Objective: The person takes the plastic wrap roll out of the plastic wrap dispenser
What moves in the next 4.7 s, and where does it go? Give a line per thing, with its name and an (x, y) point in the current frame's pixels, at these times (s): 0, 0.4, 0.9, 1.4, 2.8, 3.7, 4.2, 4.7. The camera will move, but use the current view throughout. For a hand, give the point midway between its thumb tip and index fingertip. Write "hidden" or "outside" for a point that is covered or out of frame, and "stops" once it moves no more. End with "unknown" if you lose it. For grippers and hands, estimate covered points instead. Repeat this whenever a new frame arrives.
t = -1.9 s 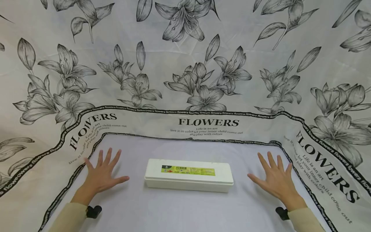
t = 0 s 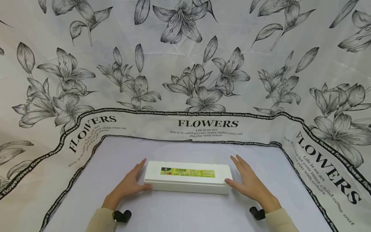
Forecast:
white dispenser lid with green label: (188, 173) (188, 173) (188, 173) (188, 173) (189, 173) (195, 170) (206, 165) (222, 165)
right hand: (233, 166) (230, 166) (226, 166) (220, 170) (217, 174) (222, 173) (234, 172) (249, 175)

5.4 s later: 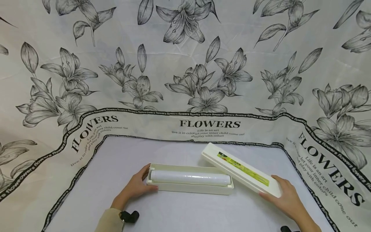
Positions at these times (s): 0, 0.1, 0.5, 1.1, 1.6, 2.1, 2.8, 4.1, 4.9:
white dispenser lid with green label: (242, 169) (245, 169) (256, 172) (273, 173) stops
right hand: (270, 183) (273, 185) (284, 188) (300, 191) (303, 191) (304, 191) (300, 189) (287, 173) (253, 171)

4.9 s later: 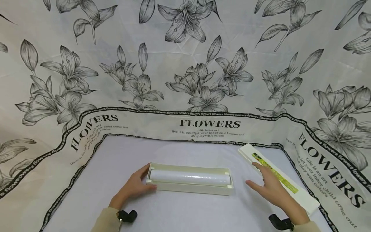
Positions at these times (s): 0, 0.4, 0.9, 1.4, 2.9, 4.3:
right hand: (253, 171) (244, 172) (234, 172) (226, 174) (221, 178) (220, 178)

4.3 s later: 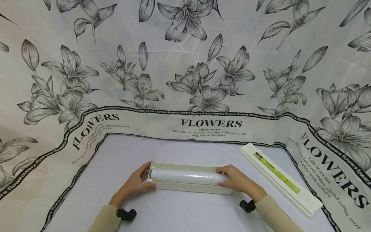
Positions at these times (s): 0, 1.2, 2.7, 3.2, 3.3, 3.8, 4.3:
plastic wrap roll: (191, 177) (191, 175) (194, 172) (201, 169) (203, 168) (216, 165) (228, 163)
right hand: (221, 178) (221, 175) (227, 171) (234, 170) (236, 170) (248, 171) (258, 174)

